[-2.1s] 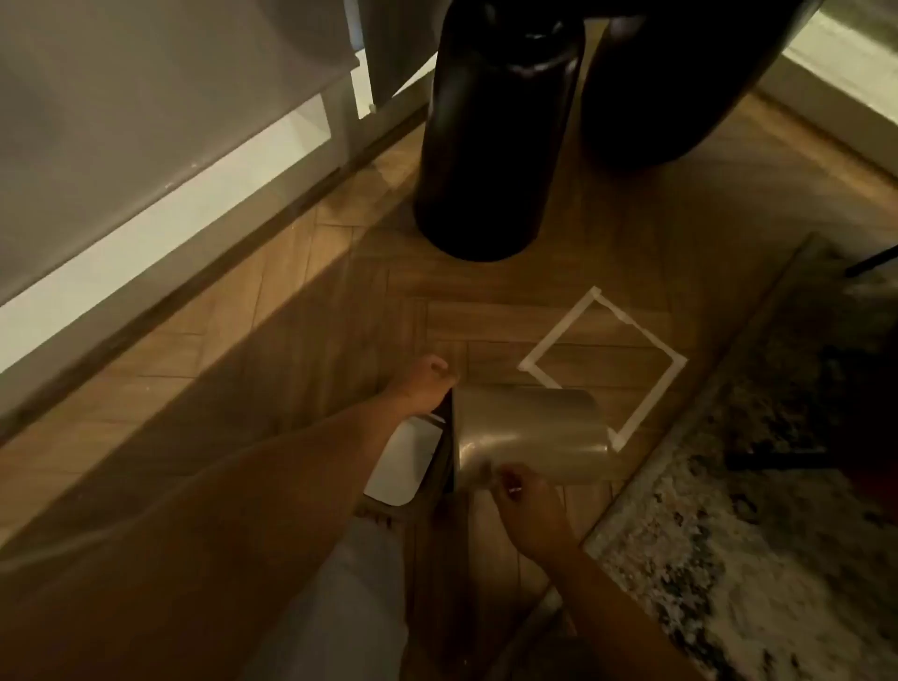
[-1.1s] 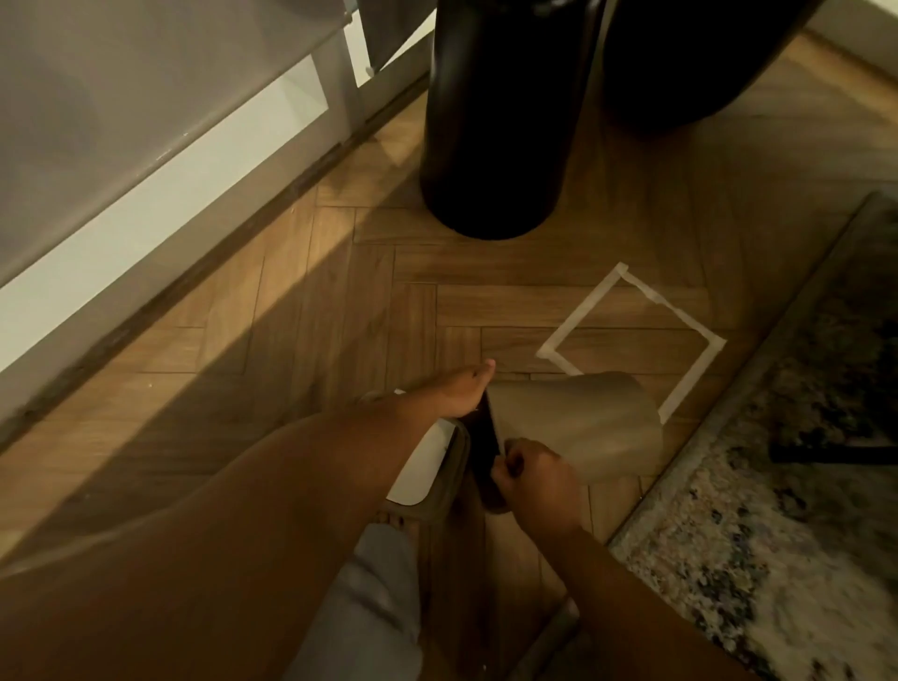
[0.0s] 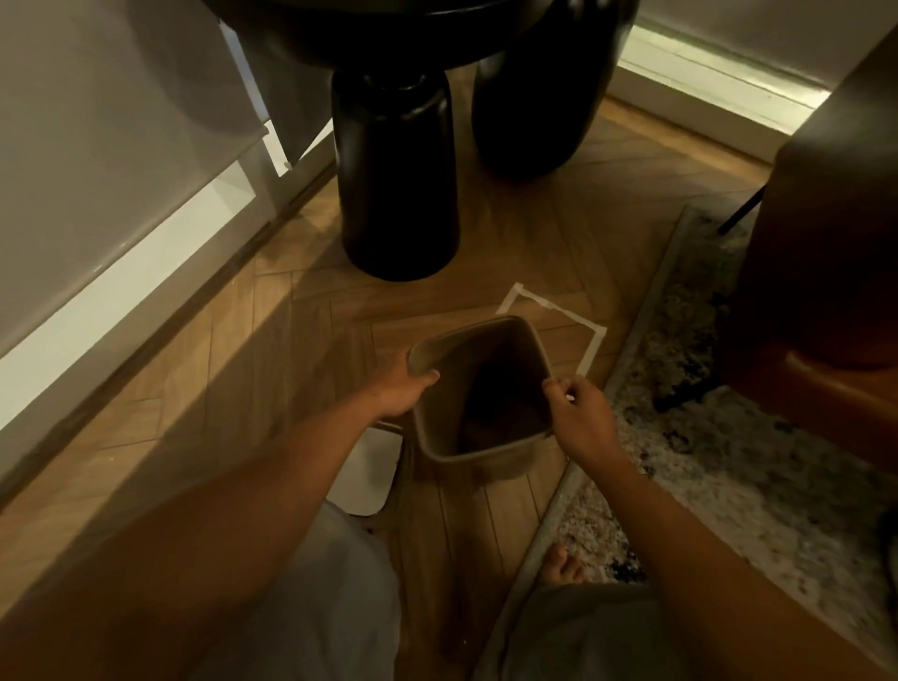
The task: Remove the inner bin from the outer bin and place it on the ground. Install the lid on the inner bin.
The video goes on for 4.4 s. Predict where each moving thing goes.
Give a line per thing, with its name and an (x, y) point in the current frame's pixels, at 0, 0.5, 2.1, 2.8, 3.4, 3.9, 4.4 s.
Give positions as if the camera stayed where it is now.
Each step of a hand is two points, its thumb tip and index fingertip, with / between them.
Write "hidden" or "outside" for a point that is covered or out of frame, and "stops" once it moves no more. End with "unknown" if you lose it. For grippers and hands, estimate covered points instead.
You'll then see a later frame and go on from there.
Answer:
beige plastic bin body: (484, 396) (505, 396) (512, 419) stops
beige bin lid with white swing flap: (366, 472) (366, 472) (366, 472) (366, 472) (355, 470) (330, 396) (436, 358)
left hand: (439, 366)/(430, 353) (476, 385)/(464, 351) (461, 452)/(469, 362) (330, 412)/(321, 401) unknown
right hand: (548, 380)/(553, 404) (562, 404)/(559, 422) (525, 489)/(575, 402) (367, 409)/(392, 381) (364, 437)/(395, 430) (344, 356)/(365, 342) (378, 381)/(400, 341)

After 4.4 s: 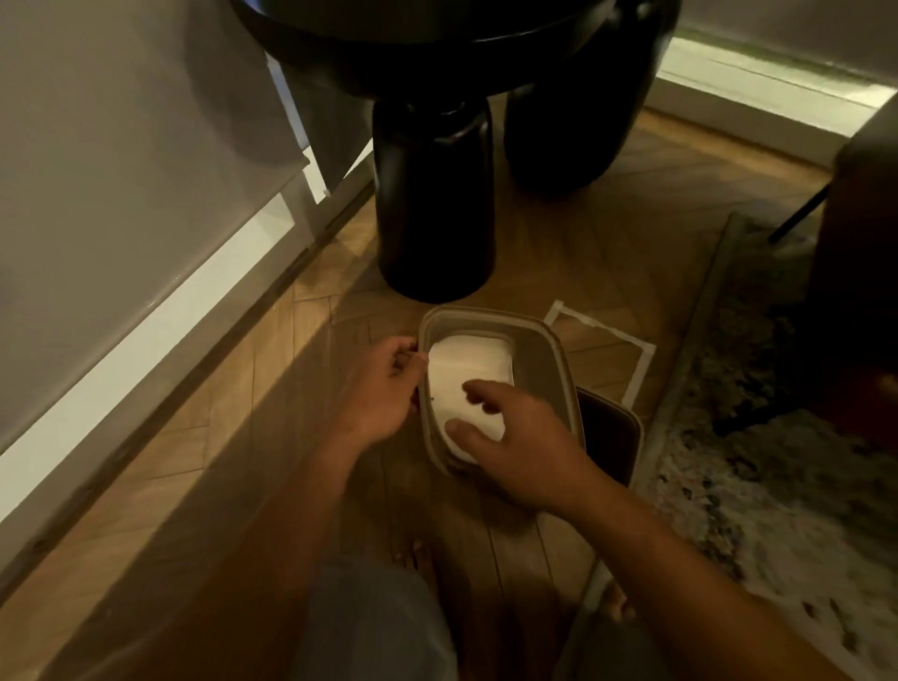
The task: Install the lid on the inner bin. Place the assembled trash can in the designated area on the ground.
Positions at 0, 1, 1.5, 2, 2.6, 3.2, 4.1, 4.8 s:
beige bin lid with white swing flap: (494, 389) (579, 356) (566, 380) (563, 410) (563, 436) (559, 438) (561, 439) (579, 428)
left hand: (423, 350)/(426, 346) (543, 350)/(527, 358) (540, 375)/(524, 365) (545, 414)/(518, 372) (538, 440)/(529, 385) (536, 448)/(522, 387) (538, 491)/(521, 404) (552, 471)/(541, 393)
right hand: (448, 422)/(463, 375) (679, 341)/(654, 341) (661, 373)/(638, 389) (615, 429)/(628, 424) (614, 478)/(619, 487) (608, 480)/(611, 478) (595, 529)/(636, 443) (612, 510)/(663, 435)

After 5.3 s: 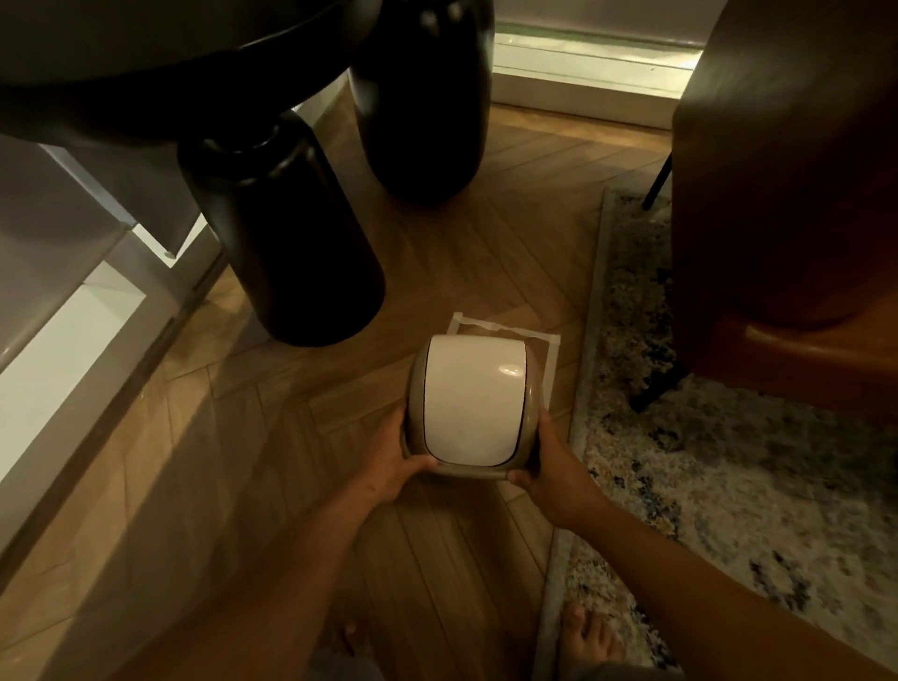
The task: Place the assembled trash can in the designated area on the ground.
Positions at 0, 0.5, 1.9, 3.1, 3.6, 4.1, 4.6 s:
beige plastic bin body: hidden hidden (500, 351) (508, 337) (505, 340) (506, 328) (506, 329)
beige bin lid with white swing flap: (474, 403) (469, 365) (502, 301) (513, 290) (513, 299) (519, 282) (517, 281)
left hand: (439, 462)/(410, 401) (434, 416)/(407, 373) (488, 350)/(451, 292) (484, 338)/(461, 292) (483, 347)/(462, 277) (485, 325)/(459, 280) (487, 327)/(467, 287)
right hand: (505, 474)/(529, 396) (504, 432)/(519, 364) (507, 362)/(550, 309) (517, 348)/(556, 298) (525, 371)/(570, 293) (537, 351)/(565, 290) (528, 343)/(562, 295)

